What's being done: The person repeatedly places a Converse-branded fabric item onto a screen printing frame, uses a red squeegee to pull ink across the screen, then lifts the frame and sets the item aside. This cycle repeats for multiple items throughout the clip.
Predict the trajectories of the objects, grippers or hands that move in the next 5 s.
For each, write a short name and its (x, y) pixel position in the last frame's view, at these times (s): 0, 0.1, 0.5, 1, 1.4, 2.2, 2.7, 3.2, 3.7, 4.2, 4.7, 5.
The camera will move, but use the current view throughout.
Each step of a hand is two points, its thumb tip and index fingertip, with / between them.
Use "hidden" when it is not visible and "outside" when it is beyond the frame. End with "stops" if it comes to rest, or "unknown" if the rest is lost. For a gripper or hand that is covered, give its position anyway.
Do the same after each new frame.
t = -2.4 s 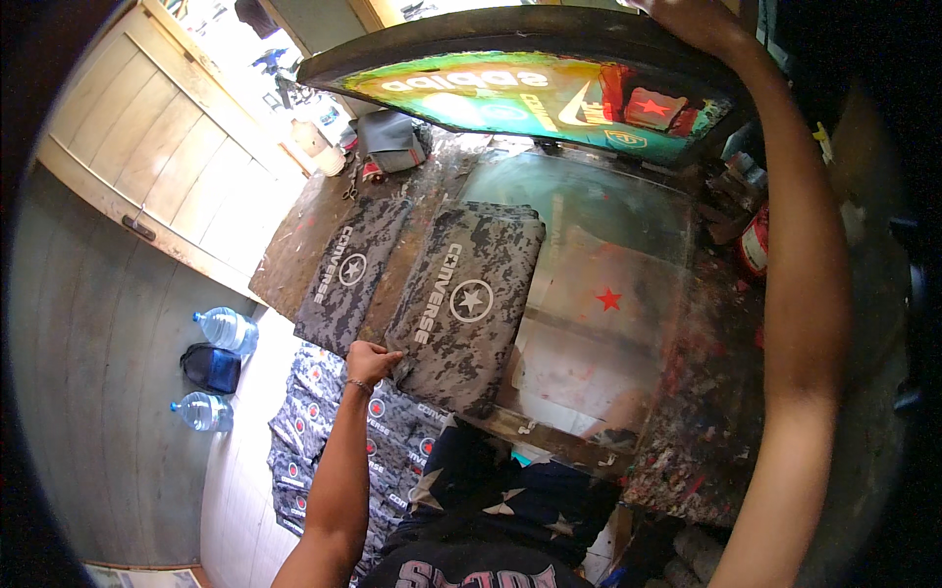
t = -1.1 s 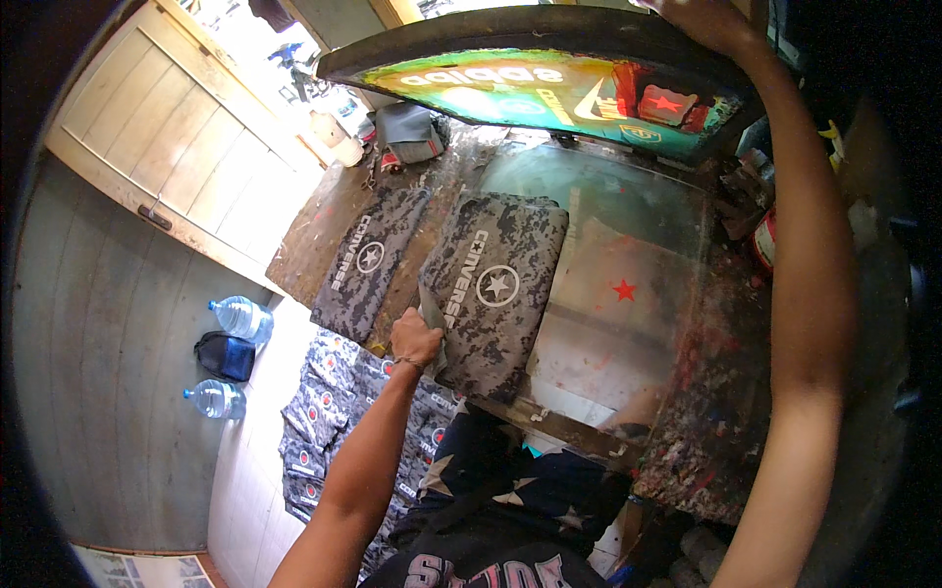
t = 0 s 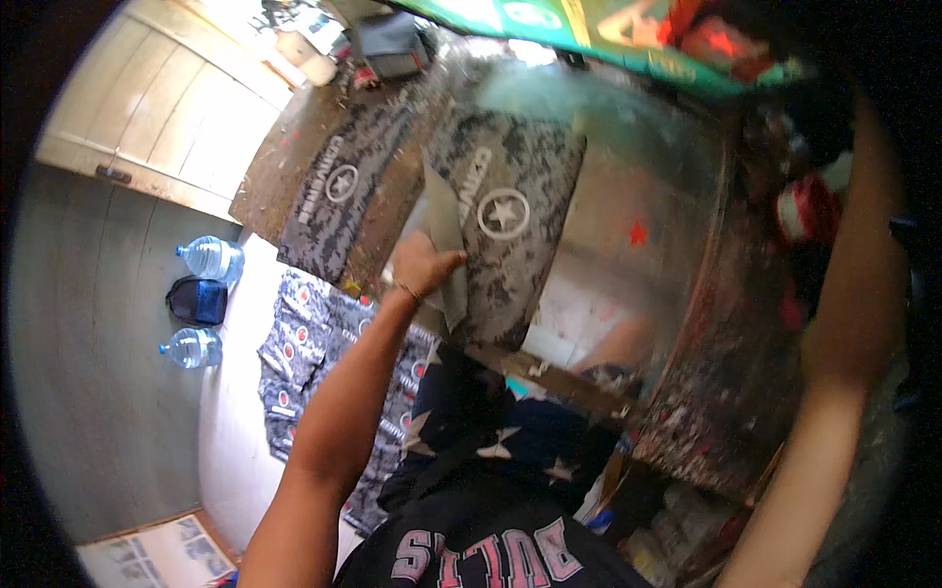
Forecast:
screen printing frame: (569, 5) (568, 5) (548, 5) (581, 7) outside outside outside outside stops
folded camouflage Converse fabric: (500, 220) (501, 219) (482, 217) (485, 214) (484, 215) (473, 210) (471, 210) (471, 207) (465, 201) (462, 208) stops
left hand: (461, 255)/(431, 265) (467, 246)/(436, 250) (335, 248)/(323, 250) (512, 341)/(525, 311) (519, 332)/(518, 286) (503, 288)/(496, 266) (506, 265)/(490, 249) (521, 274)/(497, 260) (527, 213)/(511, 187) (528, 212)/(513, 207) (505, 200)/(507, 183) (524, 213)/(515, 202)

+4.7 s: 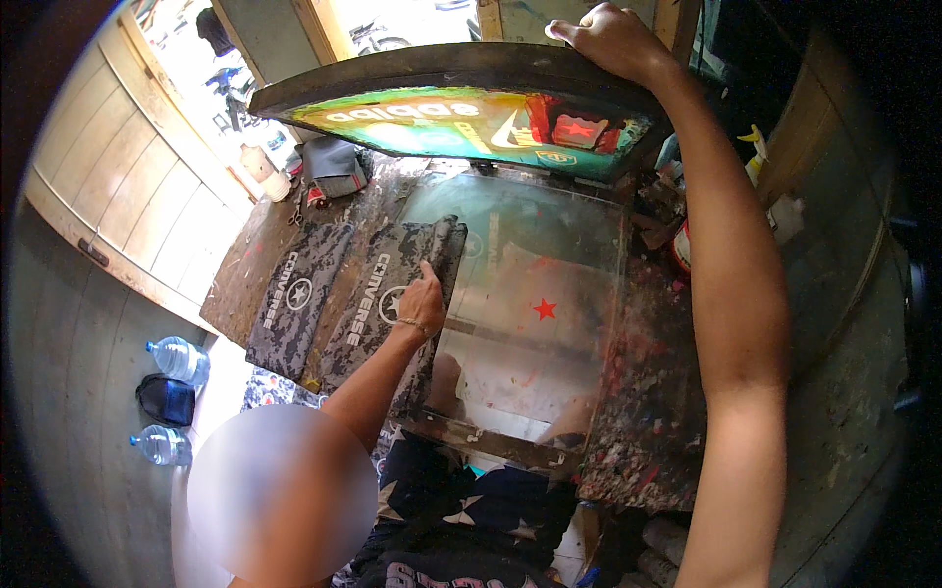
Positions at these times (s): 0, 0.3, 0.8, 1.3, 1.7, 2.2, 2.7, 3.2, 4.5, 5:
small squeegee: (558, 29) (560, 28) (560, 35) (565, 32) (573, 32) (565, 34) (570, 30) (579, 30) (597, 29) (586, 34)
left hand: (432, 300)/(433, 285) (450, 309)/(442, 301) (439, 300)/(443, 291) (430, 304)/(433, 292) (441, 313)/(442, 314) (435, 313)/(435, 310) (405, 310)/(402, 301) (404, 304)/(400, 291) (436, 312)/(425, 281) (428, 310)/(420, 286)
right hand: (558, 26)/(602, 43) (557, 25)/(596, 43) (557, 29)/(592, 51) (558, 25)/(599, 49) (566, 25)/(610, 54) (559, 29)/(600, 54) (564, 22)/(604, 45) (571, 24)/(610, 51) (581, 20)/(598, 35) (568, 30)/(610, 54)

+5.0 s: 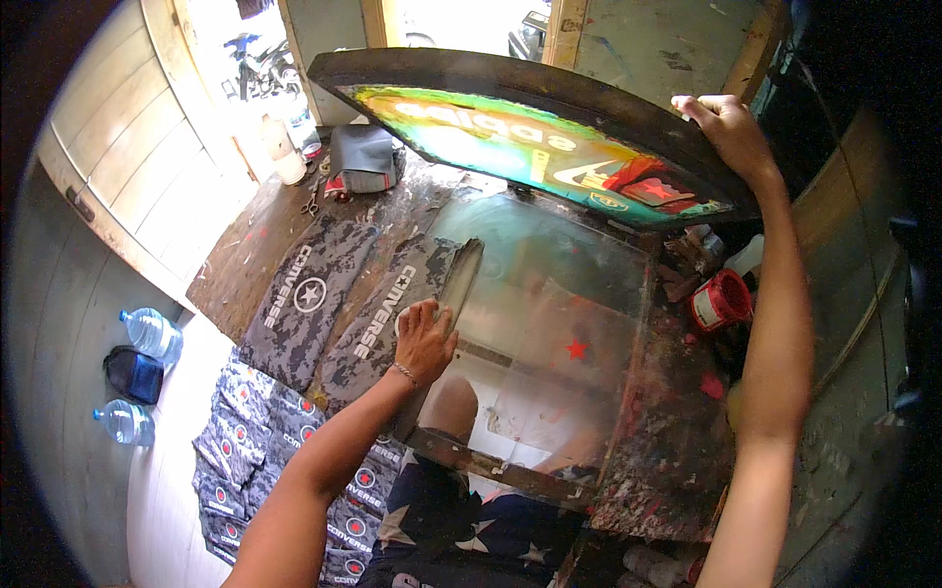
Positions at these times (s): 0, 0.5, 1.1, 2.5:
small squeegee: (684, 104) (682, 106) (683, 108) (705, 109)
left hand: (452, 333)/(447, 306) (446, 330)/(442, 323) (408, 301)/(411, 291) (453, 260)/(433, 268)
right hand: (675, 98)/(696, 126) (676, 100)/(695, 128) (676, 101)/(695, 128) (698, 102)/(698, 110)

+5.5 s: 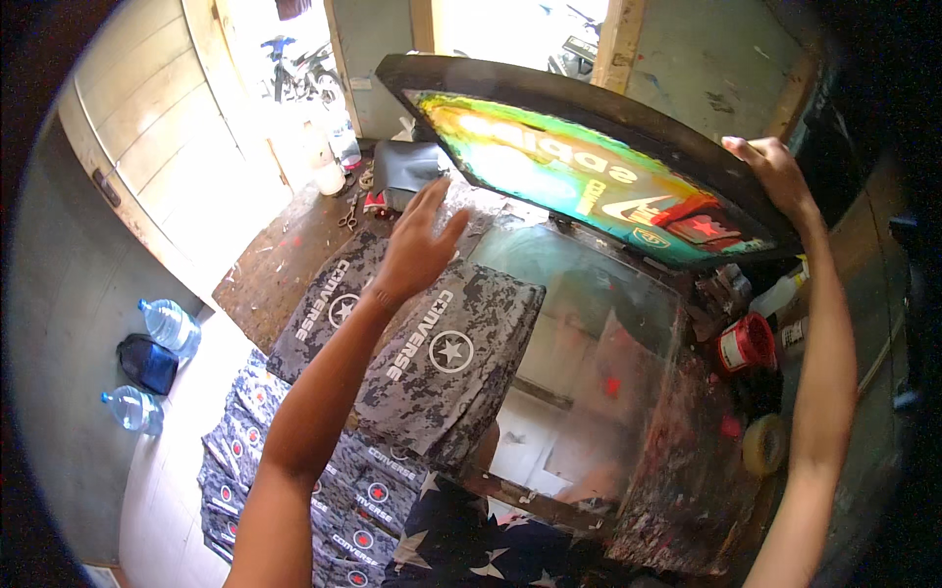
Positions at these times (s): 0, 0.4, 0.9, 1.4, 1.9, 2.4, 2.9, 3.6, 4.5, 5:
screen printing frame: (581, 162) (591, 166) (592, 167) (588, 162) (588, 159) (586, 166) (587, 169) (586, 169) (597, 165) (620, 169)
folded camouflage Converse fabric: (446, 356) (448, 350) (449, 350) (454, 355) (453, 355) (452, 354) (450, 350) (454, 351) (519, 353) (603, 383)
small squeegee: (734, 144) (725, 137) (723, 141) (725, 132) (728, 124) (723, 129) (717, 132) (716, 133) (709, 133) hidden
left hand: (465, 230)/(444, 197) (502, 415)/(499, 372) (523, 359)/(515, 309) (536, 359)/(523, 314) (541, 341)/(534, 298) (412, 355)/(385, 323) (407, 370)/(376, 356) (418, 367)/(387, 348) (476, 344)/(476, 323) (566, 360)/(573, 345)
right hand: (732, 135)/(746, 171) (720, 131)/(737, 168) (717, 134)/(735, 164) (722, 129)/(739, 157) (735, 120)/(736, 121) (721, 126)/(733, 152) (715, 127)/(729, 154) (713, 126)/(731, 156) (705, 129)/(724, 156) (713, 115)/(733, 129)

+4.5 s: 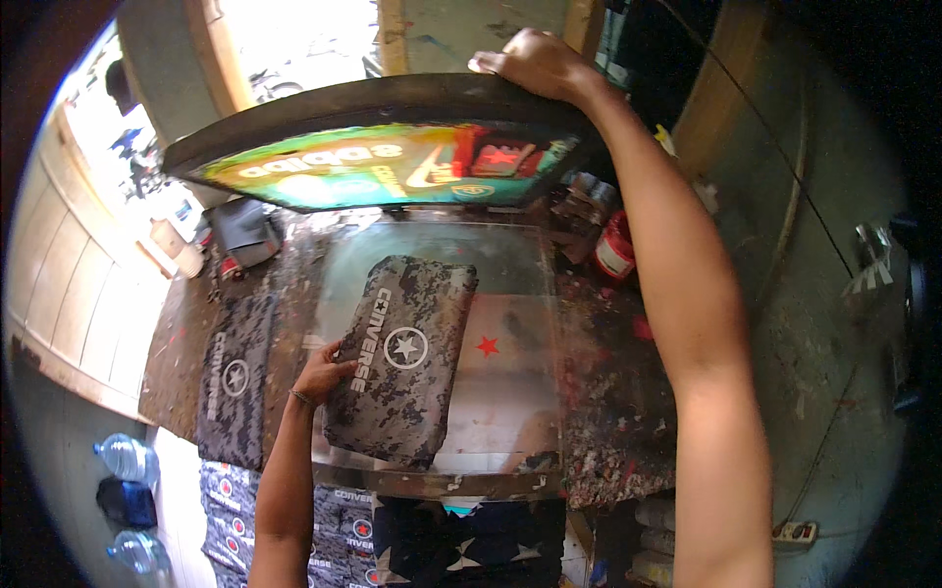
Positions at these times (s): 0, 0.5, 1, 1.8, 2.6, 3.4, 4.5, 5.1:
screen printing frame: (380, 150) (401, 143) (395, 143) (395, 144) (391, 146) (390, 156) stops
folded camouflage Converse fabric: (403, 353) (497, 338) (481, 344) (474, 338) (473, 340) (469, 338) (471, 335) (450, 392)
left hand: (358, 362)/(355, 342) (449, 341)/(453, 323) (432, 349)/(435, 334) (414, 370)/(429, 332) (429, 420)/(435, 369) (431, 417)/(431, 363) (430, 423)/(430, 372) (479, 391)/(477, 363)
right hand: (472, 62)/(513, 77) (473, 44)/(512, 48) (473, 44)/(512, 48) (480, 42)/(489, 47) (487, 39)/(487, 45) (489, 37)/(490, 47) (488, 33)/(490, 46) (486, 42)/(499, 46)

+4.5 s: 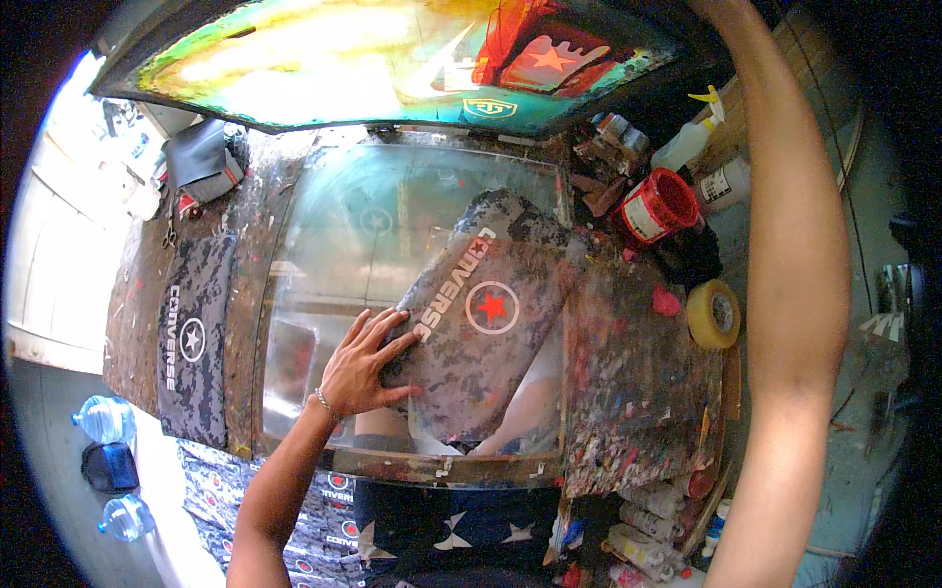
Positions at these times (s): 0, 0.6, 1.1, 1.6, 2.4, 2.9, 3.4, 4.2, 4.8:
screen printing frame: (395, 59) (389, 63) (364, 233) (389, 260) stops
folded camouflage Converse fabric: (483, 312) (461, 417) (461, 417) (461, 417) (453, 429) stops
clear plastic sheet with red star: (493, 307) (498, 310) (619, 353) stops
small squeegee: hidden hidden (524, 288) (496, 371) stops
left hand: (415, 393)/(418, 332) (479, 367)/(478, 331) (370, 348)/(345, 303) (402, 407)/(383, 376) stops
right hand: outside outside (504, 303)/(553, 272) (504, 404)/(504, 370) (464, 444)/(478, 416) (463, 437)/(472, 411) (464, 436)/(472, 408) (471, 441)/(472, 420) (472, 444)/(474, 422)

